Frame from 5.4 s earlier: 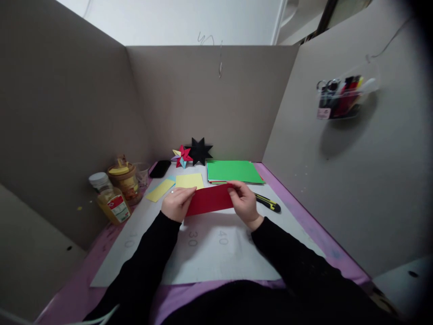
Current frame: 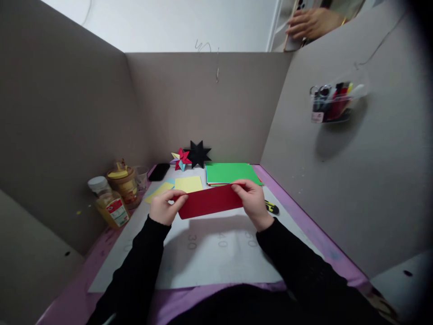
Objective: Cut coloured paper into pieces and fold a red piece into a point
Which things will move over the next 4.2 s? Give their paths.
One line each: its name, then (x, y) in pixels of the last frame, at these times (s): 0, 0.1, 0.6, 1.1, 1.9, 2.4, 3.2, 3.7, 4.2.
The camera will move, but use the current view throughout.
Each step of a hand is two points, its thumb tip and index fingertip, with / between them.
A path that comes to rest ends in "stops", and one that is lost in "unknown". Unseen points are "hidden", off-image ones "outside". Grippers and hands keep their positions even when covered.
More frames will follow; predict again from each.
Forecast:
red sheet of paper: (210, 201) (210, 201) (211, 201) (211, 202) (203, 216) (202, 221) (200, 223) (202, 223) (205, 222)
left hand: (185, 195)/(185, 195) (185, 194)/(183, 193) (182, 194)/(183, 189) (182, 193)/(181, 191) (179, 197)/(177, 197) (177, 211)/(177, 210) unknown
right hand: (233, 185)/(232, 186) (233, 184)/(233, 184) (234, 183)/(234, 182) (233, 183)/(232, 184) (219, 196)/(221, 199) (215, 204)/(219, 206) (201, 215)/(202, 215) (209, 260)/(201, 241) (177, 282)/(169, 250)

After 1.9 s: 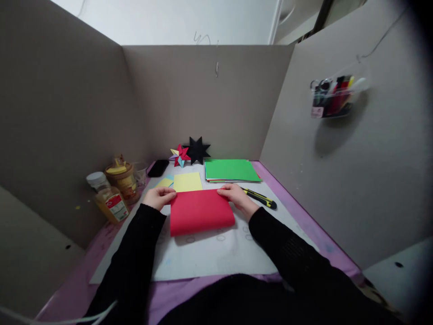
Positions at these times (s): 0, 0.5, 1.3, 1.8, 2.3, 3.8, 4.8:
red sheet of paper: (201, 211) (201, 217) (199, 218) (200, 218) (203, 217) (197, 203) (196, 204)
left hand: (177, 193)/(175, 192) (176, 206)/(176, 206) unknown
right hand: (217, 192)/(220, 195) (214, 200)/(217, 201) (199, 210)/(201, 211) (207, 253)/(199, 236) (175, 274)/(167, 244) (202, 246)/(198, 217) (226, 214)/(232, 214)

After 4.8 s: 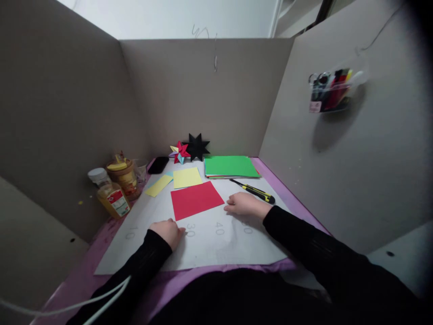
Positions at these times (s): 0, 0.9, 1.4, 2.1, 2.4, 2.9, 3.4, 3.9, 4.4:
red sheet of paper: (196, 199) (198, 189) (197, 192) (200, 194) (199, 197) (196, 199) (198, 197) (200, 200) (201, 202)
left hand: (184, 225)/(175, 230) (172, 188)/(173, 184) (173, 190)/(173, 186) (170, 188)/(169, 183) (171, 189)/(170, 184) (181, 196)/(180, 188) (179, 195)/(182, 193) (182, 197)/(186, 196) (183, 198)/(186, 201)
right hand: (225, 208)/(231, 208) (218, 185)/(216, 180) (218, 186)/(217, 182) (220, 182)/(219, 177) (224, 180)/(224, 170) (211, 190)/(204, 183) (199, 180)/(189, 176) (201, 183)/(191, 180) (196, 188)/(187, 184)

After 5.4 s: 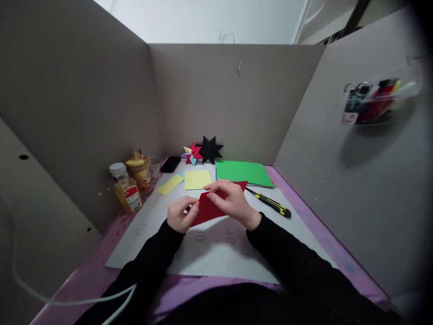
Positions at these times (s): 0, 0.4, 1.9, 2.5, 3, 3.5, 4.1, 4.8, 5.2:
red sheet of paper: (215, 206) (217, 207) (215, 209) (215, 210) (214, 211) (232, 201) (233, 207) (221, 205) (215, 201)
left hand: (198, 205)/(201, 206) (201, 208)/(204, 206) (201, 205)/(203, 203) (202, 206)/(204, 204) (201, 206)/(203, 205) (206, 206)/(207, 211) (212, 203)/(211, 194) (200, 193)/(200, 196) (195, 193)/(191, 200)
right hand: (209, 194)/(209, 196) (212, 196)/(212, 201) (212, 200)/(212, 204) (212, 199)/(213, 205) (210, 201)/(208, 201) (223, 173)/(219, 175) (215, 183)/(213, 186) (201, 186)/(199, 186) (198, 249)/(193, 218)

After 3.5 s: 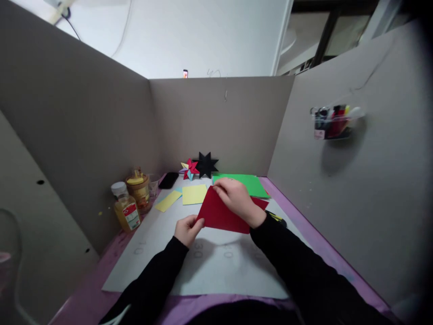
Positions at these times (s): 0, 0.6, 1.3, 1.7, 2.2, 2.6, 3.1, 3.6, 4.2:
red sheet of paper: (227, 214) (228, 219) (217, 219) (212, 215) (213, 215) (213, 208) (214, 205) (218, 207) (215, 214)
left hand: (203, 220)/(204, 225) (208, 217)/(207, 208) (197, 207)/(197, 210) (192, 208)/(189, 215) (193, 209)/(191, 213) (189, 203)/(186, 209) (188, 201)/(184, 208) (187, 203)/(186, 202) (189, 203)/(186, 210)
right hand: (215, 187)/(213, 189) (210, 197)/(209, 200) (198, 201)/(196, 201) (197, 265)/(191, 233) (199, 259)/(193, 230) (240, 194)/(239, 188) (239, 199)/(239, 185) (246, 196)/(245, 192) (243, 199)/(239, 196)

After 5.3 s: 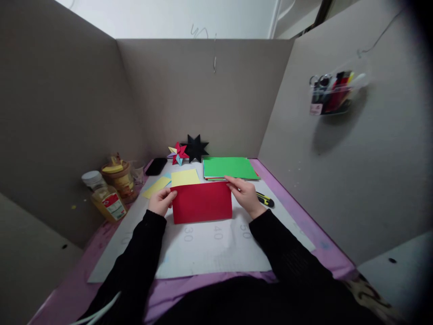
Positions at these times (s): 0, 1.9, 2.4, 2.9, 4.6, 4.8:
red sheet of paper: (202, 202) (199, 213) (198, 212) (200, 211) stops
right hand: (231, 185)/(224, 179) (213, 187)/(209, 185) (201, 233)/(199, 213) (175, 261)/(171, 237) (180, 265)/(167, 241) (180, 262)/(173, 234)

